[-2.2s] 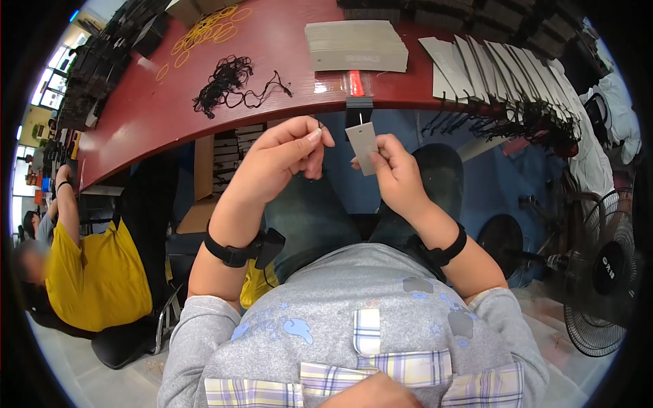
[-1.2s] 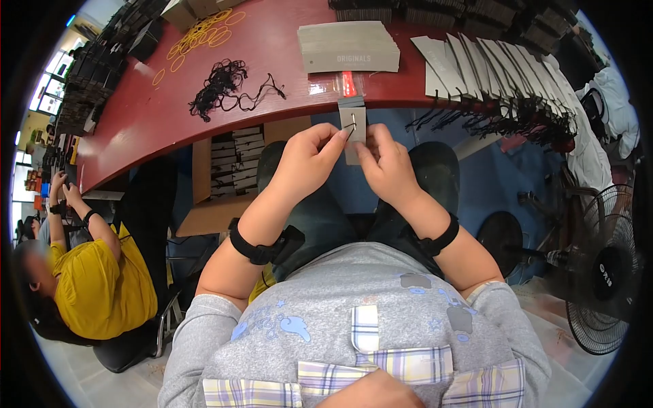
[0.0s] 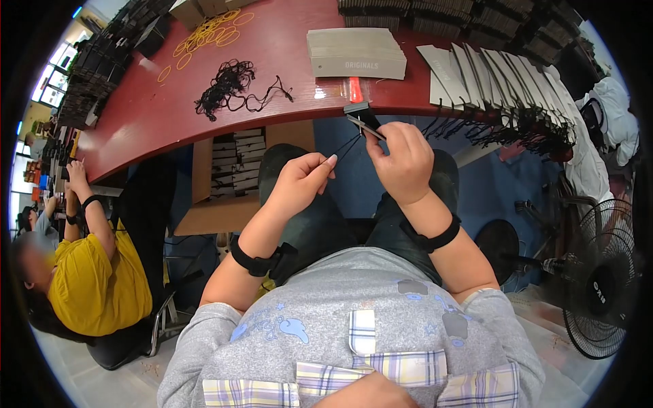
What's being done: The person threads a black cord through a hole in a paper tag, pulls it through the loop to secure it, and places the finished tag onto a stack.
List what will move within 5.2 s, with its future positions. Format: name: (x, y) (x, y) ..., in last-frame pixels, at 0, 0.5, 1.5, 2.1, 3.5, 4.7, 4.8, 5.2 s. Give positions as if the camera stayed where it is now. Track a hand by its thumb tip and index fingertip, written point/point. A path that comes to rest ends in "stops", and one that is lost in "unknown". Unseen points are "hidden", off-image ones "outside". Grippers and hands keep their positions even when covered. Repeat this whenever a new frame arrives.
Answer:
grey paper tag: (367, 129) (370, 131) (352, 169) (364, 167) (338, 181) (446, 67) (471, 63) hidden
black cord loop: (347, 146) (344, 150) (345, 167) (355, 165) (355, 173) (481, 117) (485, 104) hidden
black cord loop: (270, 92) (270, 92) (270, 92) (270, 92) (270, 92) (270, 92) (275, 82) (282, 101)
left hand: (333, 157)/(332, 177) (334, 161)/(331, 181) (336, 180)/(337, 194) (314, 186)/(310, 183) (342, 195)/(346, 164) (293, 100)/(275, 81) (300, 103)/(284, 83) (291, 119)/(291, 112)
right hand: (370, 132)/(384, 131) (383, 144)/(396, 141) (358, 141)/(351, 144) (402, 139)/(385, 124) (374, 155)/(364, 148) (495, 99)/(479, 106) (496, 96)/(482, 108) (444, 81)/(452, 67)

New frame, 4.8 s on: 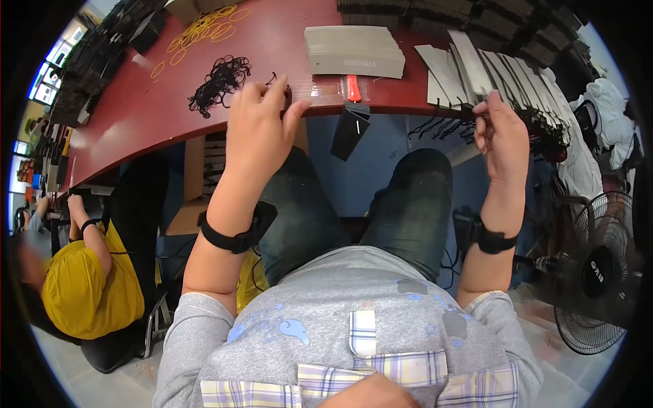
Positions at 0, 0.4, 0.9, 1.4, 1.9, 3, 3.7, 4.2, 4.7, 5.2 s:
grey paper tag: (357, 65) (357, 65) (355, 59) (364, 151) (354, 157) (357, 124) (362, 143) (341, 158) (362, 163) (351, 171)
black cord loop: (272, 79) (280, 98) (293, 118) (303, 166) (362, 152) (343, 132) (340, 149) (332, 167) (352, 168) (353, 148)
left hand: (297, 101)/(281, 79) (288, 116)/(288, 110) (292, 143)/(302, 138) (310, 185)/(322, 136) (325, 198)/(369, 168) (297, 169)/(320, 146) (300, 185)/(324, 174) (315, 195)/(325, 186) (327, 189)/(330, 185) (334, 157)/(346, 145)
right hand: (494, 98)/(480, 108) (444, 81)/(452, 67) (390, 76)/(390, 65) (373, 165)/(379, 160) (371, 170)/(371, 162) (350, 131)/(373, 115) (351, 153)/(359, 134) (353, 143)/(349, 143) (395, 139)/(380, 132) (353, 159)/(339, 135)

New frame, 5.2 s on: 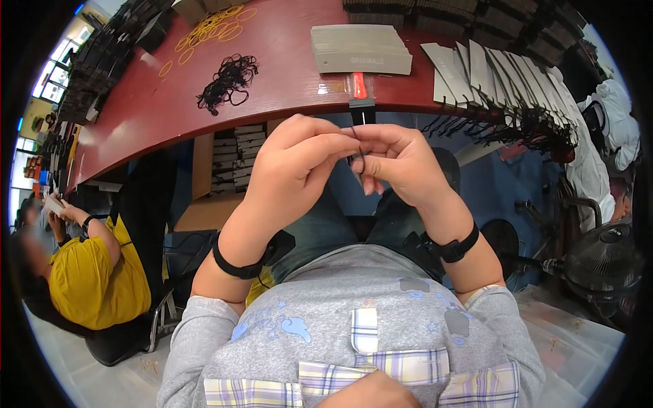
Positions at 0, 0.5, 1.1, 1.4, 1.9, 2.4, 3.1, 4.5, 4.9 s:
grey paper tag: (356, 168) (347, 171) (354, 177) (386, 136) hidden hidden hidden hidden hidden
grey paper tag: (364, 63) (364, 63) (364, 63) (364, 63) (364, 63) (359, 52) (367, 149) (364, 132) (371, 122)
black cord loop: (359, 146) (361, 152) (376, 177) hidden hidden hidden hidden hidden hidden
tangled pile of black cords: (228, 83) (228, 83) (228, 83) (228, 83) (239, 80) hidden hidden (245, 84) (245, 84)
left hand: (339, 154)/(351, 142) (356, 189)/(356, 152) (351, 192)/(365, 159) (355, 151)/(353, 111) (291, 85)/(281, 70) (296, 105)/(290, 96) (241, 65)/(259, 78) (324, 160)/(344, 157) (319, 161)/(337, 159)
right hand: (359, 156)/(345, 133) (374, 143)/(354, 132) (401, 169)/(397, 187) (410, 144)/(409, 153) (504, 90)/(513, 90) (381, 75)/(375, 53) (373, 153)/(375, 146) (365, 137)/(382, 127) (362, 124)/(382, 116)

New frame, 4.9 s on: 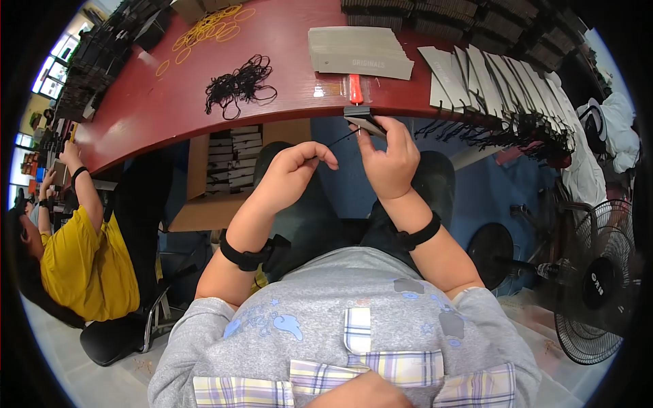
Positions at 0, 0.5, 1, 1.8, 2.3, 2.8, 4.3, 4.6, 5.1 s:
grey paper tag: (365, 125) (365, 133) (339, 179) (358, 158) (332, 176) (341, 178) (506, 80) hidden hidden
grey paper tag: (363, 65) (363, 65) (363, 65) (363, 65) (363, 65) (363, 65) (363, 65) (363, 65) (354, 54)
black cord loop: (344, 138) (342, 143) (343, 160) (350, 165) (352, 144) (366, 155) (511, 120) hidden hidden
black cord loop: hidden hidden hidden hidden hidden hidden hidden (250, 75) (246, 30)
tangled pile of black cords: (239, 86) (239, 86) (239, 86) (239, 86) (239, 86) (239, 86) (239, 86) (253, 83) (243, 84)
left hand: (313, 164)/(331, 162) (315, 171)/(333, 169) (328, 185)/(334, 184) (316, 186)/(313, 184) (334, 146)/(333, 128) (347, 191)/(352, 156) (271, 114)/(270, 96) (248, 64)/(246, 63) (231, 7)/(236, 9)
right hand: (357, 128)/(377, 120) (361, 137)/(376, 127) (353, 149)/(350, 146) (401, 137)/(383, 118) (350, 152)/(338, 135) (363, 152)/(361, 146) (520, 101)/(507, 115) (474, 94)/(486, 86) (375, 77)/(369, 56)

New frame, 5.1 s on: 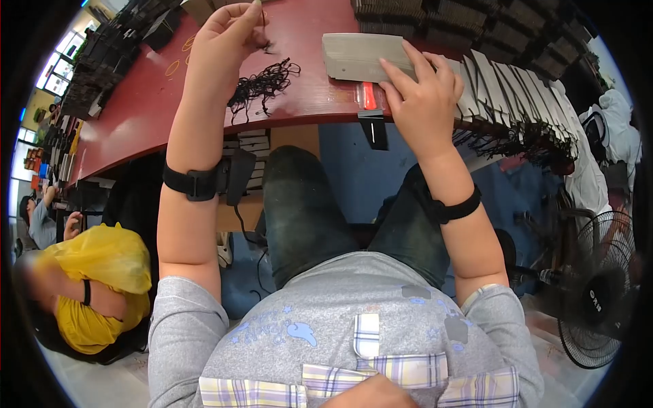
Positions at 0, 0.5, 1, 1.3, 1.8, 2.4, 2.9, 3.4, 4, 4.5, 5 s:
grey paper tag: (370, 61) (386, 94) (373, 142) (377, 151) (371, 130) (377, 143) (343, 162) (366, 181) (368, 191) (356, 180) (351, 181)
black cord loop: (264, 33) (296, 92) (388, 167) (377, 141) (362, 145) (350, 158) (350, 157) (361, 176) (362, 152) (375, 159) (391, 150)
left hand: (251, 9)/(255, 11) (299, 66)/(299, 70) (382, 161)/(388, 161) (373, 129)/(375, 132) (322, 155)/(321, 160) (327, 178)/(322, 175) (309, 180)/(314, 167) (325, 197)/(338, 193) (352, 145)/(355, 122) (361, 195)/(365, 160) (360, 197)/(359, 159)
right hand: (390, 85)/(385, 64) (411, 108)/(413, 103) (383, 161)/(389, 157) (382, 153)/(390, 150) (360, 129)/(390, 122) (373, 149)/(389, 145) (368, 149)/(364, 148) (391, 158)/(371, 147) (361, 160)/(349, 144) (379, 159)/(370, 139) (446, 127)/(397, 107)

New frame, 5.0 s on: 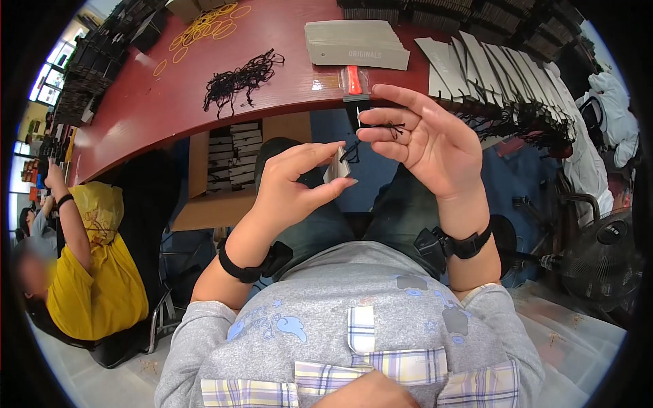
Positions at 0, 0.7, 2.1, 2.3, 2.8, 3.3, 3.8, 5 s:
grey paper tag: (359, 56) (359, 56) (356, 45) (353, 44) (388, 60) (364, 149) (359, 135) (366, 116)
black cord loop: (373, 133) (355, 169) hidden hidden hidden hidden hidden hidden
black cord loop: hidden hidden (232, 22) (221, 21) (231, 17) (314, 140) (354, 129) (343, 137)
left hand: (347, 184)/(343, 145) (342, 190)/(344, 151) outside outside outside (318, 117)/(327, 105) (346, 126)/(340, 118) (323, 146)/(315, 161)
right hand: (430, 105)/(378, 88) (366, 164)/(387, 171) (371, 65)/(365, 44) (372, 62)/(369, 44) (393, 66)/(403, 57) (370, 152)/(375, 146) (362, 138)/(370, 136) (362, 118)/(383, 114)

